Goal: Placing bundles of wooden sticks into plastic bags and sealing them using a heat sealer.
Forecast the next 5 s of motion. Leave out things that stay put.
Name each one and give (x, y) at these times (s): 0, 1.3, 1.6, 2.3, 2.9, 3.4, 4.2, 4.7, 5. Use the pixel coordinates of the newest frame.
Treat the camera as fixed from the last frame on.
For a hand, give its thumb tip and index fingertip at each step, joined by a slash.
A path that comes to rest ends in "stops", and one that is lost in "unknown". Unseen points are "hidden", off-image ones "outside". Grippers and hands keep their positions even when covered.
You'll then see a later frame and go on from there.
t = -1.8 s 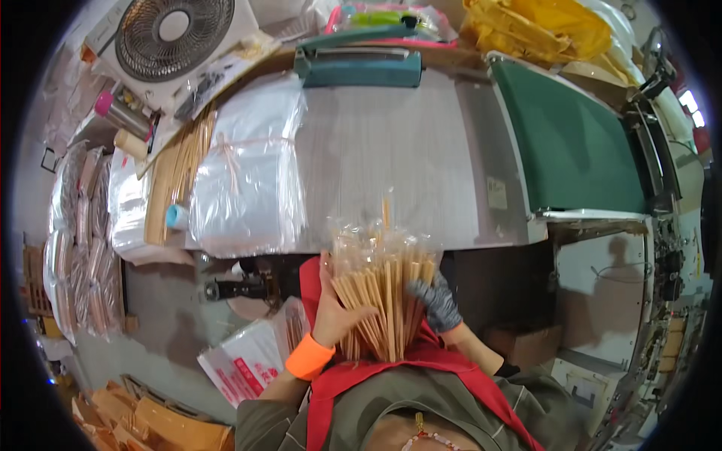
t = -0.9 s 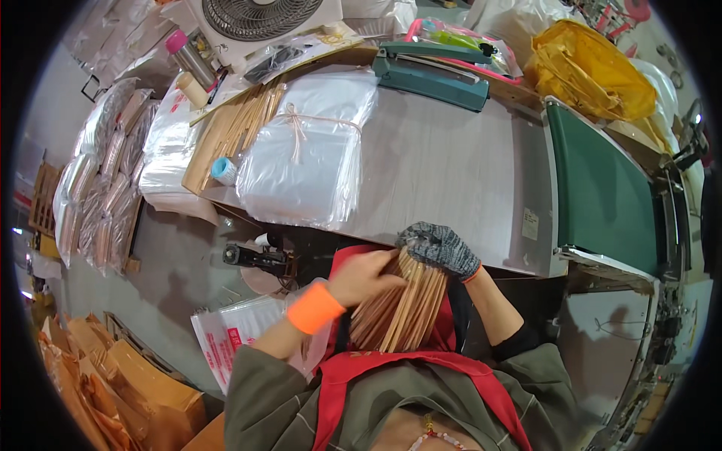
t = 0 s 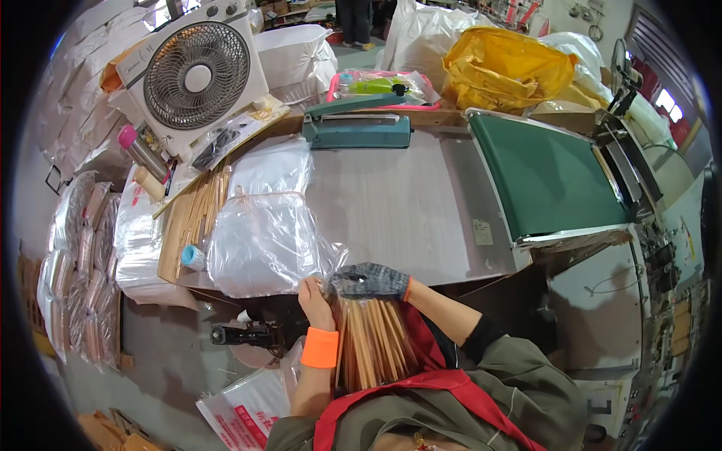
bundle of wrapped wooden sticks: (372, 338) (374, 340) (381, 337) (370, 279) (380, 231) (380, 224) (363, 180) (364, 177) (343, 232)
clear plastic bag: (307, 254) (359, 275) (371, 277) (370, 279) (380, 213) (374, 209) (363, 176) (365, 174) (342, 229)
large plastic bag with red print: (292, 366) (292, 366) (292, 366) (292, 366) (292, 366) (292, 366) (292, 366) (301, 390) (305, 387)
left hand: (330, 282)/(329, 284) (384, 326)/(385, 323) (335, 331)/(337, 319) (319, 275)/(318, 267) (297, 184)/(292, 179) (377, 205)/(348, 172) (335, 160)/(329, 159) (321, 425)/(295, 408) (328, 426)/(318, 406)
right hand: (343, 295)/(333, 284) (406, 343)/(401, 335) (419, 312)/(423, 293) (415, 271)/(413, 258) (462, 163)/(450, 152) (379, 168)/(375, 159) (392, 117)/(391, 107) (379, 131)/(397, 109) (358, 212)/(357, 206)

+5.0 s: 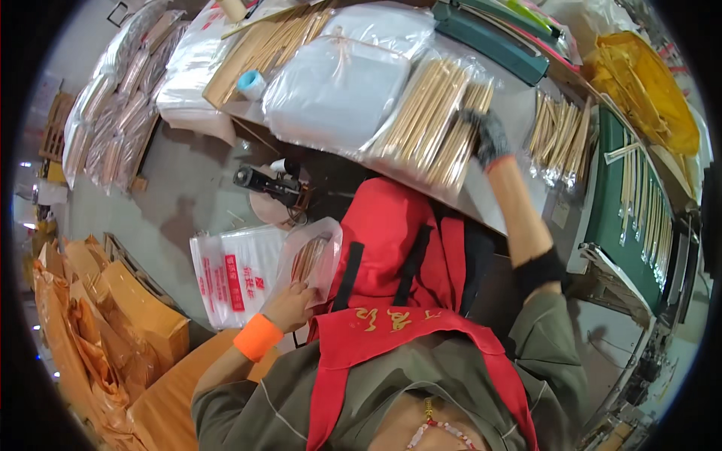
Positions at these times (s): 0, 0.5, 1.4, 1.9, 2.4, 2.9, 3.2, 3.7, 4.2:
bundle of wrapped wooden sticks: (434, 122) (279, 270) hidden hidden hidden hidden hidden hidden hidden
clear plastic bag: (434, 118) (279, 268) hidden hidden hidden hidden hidden hidden hidden
large plastic bag with red print: (309, 262) (282, 294) (314, 237) hidden hidden hidden hidden hidden hidden
wrapped pair of wooden sticks: hidden hidden hidden (483, 132) (419, 174) (410, 174) (417, 162) (400, 133) (459, 97)
wrapped pair of wooden sticks: hidden hidden hidden (550, 80) (503, 106) (500, 96) (487, 57) (454, 81) (362, 121)
left hand: (311, 314)/(312, 288) (275, 336)/(274, 322) (341, 262)/(345, 247) (479, 117)/(486, 129) (438, 161)/(445, 166) (428, 160)/(437, 168) (441, 141)/(446, 150) (414, 109)/(422, 116) (479, 81)/(487, 91)
right hand: (461, 110)/(461, 105) (297, 228)/(290, 214) (529, 134)/(530, 128) (498, 161)/(485, 150) (461, 110)/(459, 116) (453, 106)/(451, 107) (457, 96)/(463, 97) (487, 90)/(491, 89) (532, 35)/(546, 27)

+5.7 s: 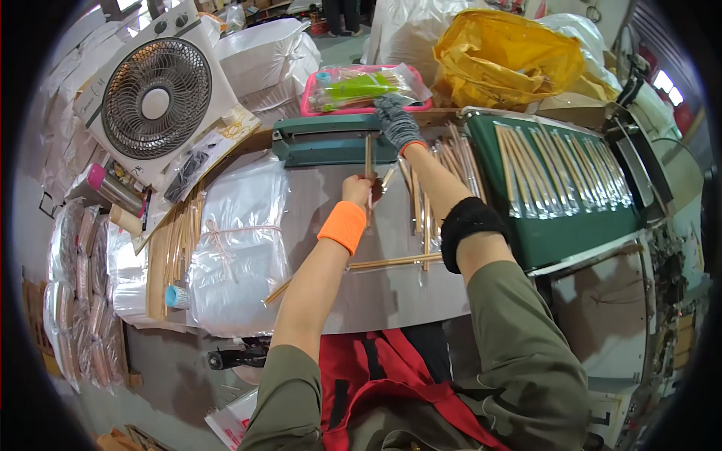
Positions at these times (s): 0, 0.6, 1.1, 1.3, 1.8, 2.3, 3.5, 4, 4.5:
wrapped pair of wooden sticks: (368, 167) (366, 258) (341, 285) (311, 243) (302, 237) stops
wrapped pair of wooden sticks: (278, 293) (278, 293) (278, 293) (278, 293) (336, 256) (413, 322) (489, 319) hidden hidden
left hand: (379, 173)/(382, 174) (367, 257)/(374, 256) (345, 291)/(350, 288) (317, 257)/(310, 246) (340, 255)/(331, 253) (410, 350)/(412, 351) (450, 342)/(455, 336) (186, 247)/(184, 247) (170, 230)/(167, 226)
right hand: (382, 108)/(382, 99) (398, 172)/(397, 181) (441, 264)/(433, 262) (430, 331)/(426, 322) (402, 265)/(408, 242) (430, 338)/(422, 334) (470, 330)/(462, 328) (543, 163)/(531, 167) (459, 186)/(473, 164)

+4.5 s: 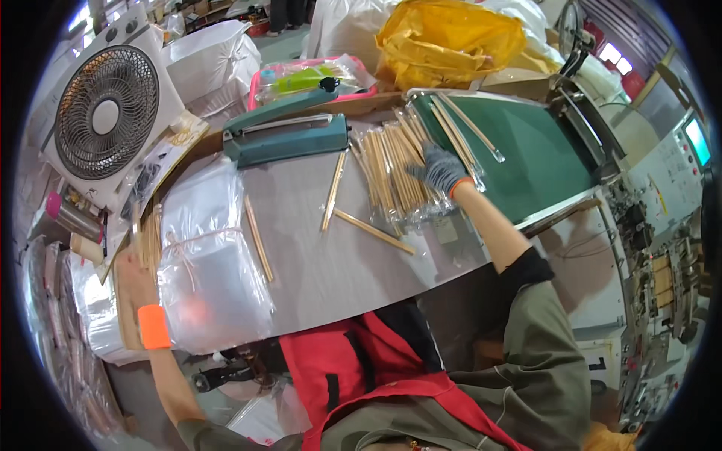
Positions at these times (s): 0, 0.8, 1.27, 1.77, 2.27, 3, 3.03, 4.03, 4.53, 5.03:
bundle of wrapped wooden sticks: (400, 171) (385, 185) (378, 202) (360, 269) (373, 341) (359, 349) (360, 353) (373, 358) (365, 361) (351, 356)
clear plastic bag: hidden hidden hidden hidden hidden hidden hidden (222, 303) (270, 284) (304, 299)
left hand: (134, 253)/(129, 251) (372, 205)/(342, 189) (311, 195)/(289, 191) (364, 265)/(337, 251) (357, 344)/(341, 317) (343, 347)/(332, 318) (350, 346)/(336, 317) (218, 319)/(213, 318) (314, 307)/(318, 310) (347, 385)/(345, 382)
right hand: (409, 167)/(420, 144) (376, 201)/(391, 177) (412, 148)/(430, 159) (368, 255)/(376, 233) (392, 264)/(376, 259) (392, 327)/(388, 309) (385, 334)/(382, 310) (355, 320)/(343, 313) (340, 327)/(325, 319) (392, 374)/(388, 343)

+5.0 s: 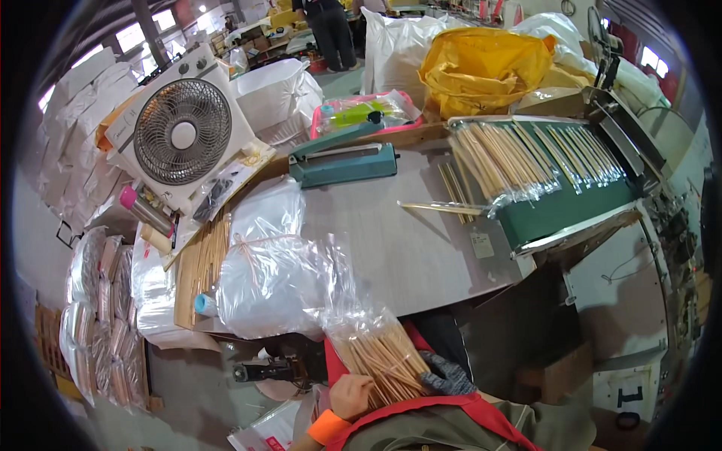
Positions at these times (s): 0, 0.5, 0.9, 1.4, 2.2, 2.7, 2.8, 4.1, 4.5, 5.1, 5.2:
large plastic bag with red print: (310, 416) (310, 416) (310, 416) (310, 416) (310, 416) (310, 416) (310, 416) (310, 416) (306, 413) (316, 443) (315, 449)
bundle of wrapped wooden sticks: (381, 359) (388, 359) (376, 367) (394, 351) (380, 282) (360, 254) (366, 265) (362, 212) (361, 209) (316, 417) (315, 417)
clear plastic bag: (344, 299) (370, 300) (341, 309) (377, 285) (380, 283) (357, 229) (362, 237) (361, 208) (361, 206) (313, 416) (311, 416)
left hand: (371, 384)/(369, 379) (344, 364)/(345, 359) (363, 367)/(363, 362) (376, 364)/(375, 358) (315, 295)/(324, 289) (282, 223)/(271, 215) (290, 235)/(281, 225) (321, 363)/(316, 354) (329, 433)/(301, 417) outside outside
right hand: (417, 379)/(419, 350) (416, 336)/(392, 339) (408, 342)/(406, 334) (430, 344)/(428, 328) (426, 278)/(425, 272) (419, 172)/(426, 162) (416, 167)/(425, 156) (382, 131)/(380, 121) (372, 174)/(373, 162) (303, 414)/(280, 394) (307, 414)/(282, 396)

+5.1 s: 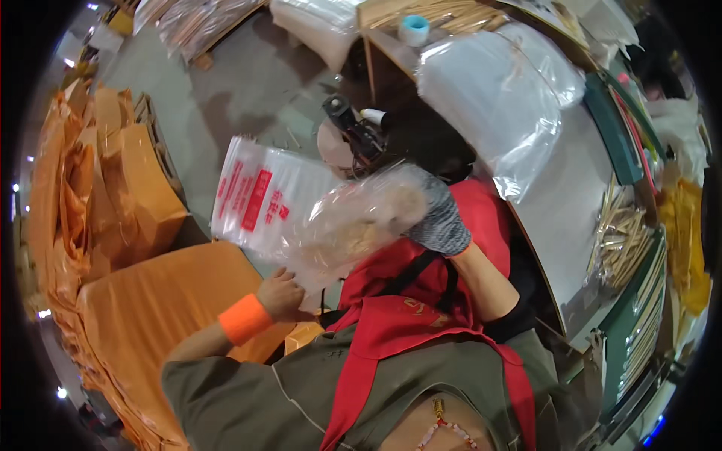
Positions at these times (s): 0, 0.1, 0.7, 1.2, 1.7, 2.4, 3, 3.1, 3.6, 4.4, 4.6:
large plastic bag with red print: (325, 242) (315, 245) (344, 233) (426, 233) hidden hidden hidden hidden hidden hidden hidden
bundle of wrapped wooden sticks: (361, 223) (355, 220) (347, 246) hidden hidden hidden hidden hidden hidden hidden hidden
clear plastic bag: (361, 220) (354, 217) (348, 242) hidden hidden hidden hidden hidden hidden hidden hidden
bundle of wrapped wooden sticks: (618, 237) (618, 237) (618, 237) (618, 237) (621, 226) (609, 211) (602, 201) (605, 206) (596, 198) (596, 200) (598, 206)
left hand: (305, 309)/(305, 290) (280, 301)/(281, 290) (313, 326)/(320, 320) (535, 212)/(549, 194) (616, 171)/(605, 140) (573, 218)/(578, 178) (567, 170)/(566, 142) (566, 178)/(568, 147) (566, 186)/(577, 163) (564, 183)/(570, 166) (561, 182)/(567, 159)
right hand: (382, 221)/(388, 180) (377, 221)/(380, 181) (360, 208)/(362, 198) (588, 290)/(599, 294) (584, 289)/(598, 298) (580, 239)/(587, 234) (544, 213)/(555, 195) (550, 219)/(561, 202) (585, 234)/(596, 228) (580, 237)/(589, 230) (612, 248)/(623, 238)

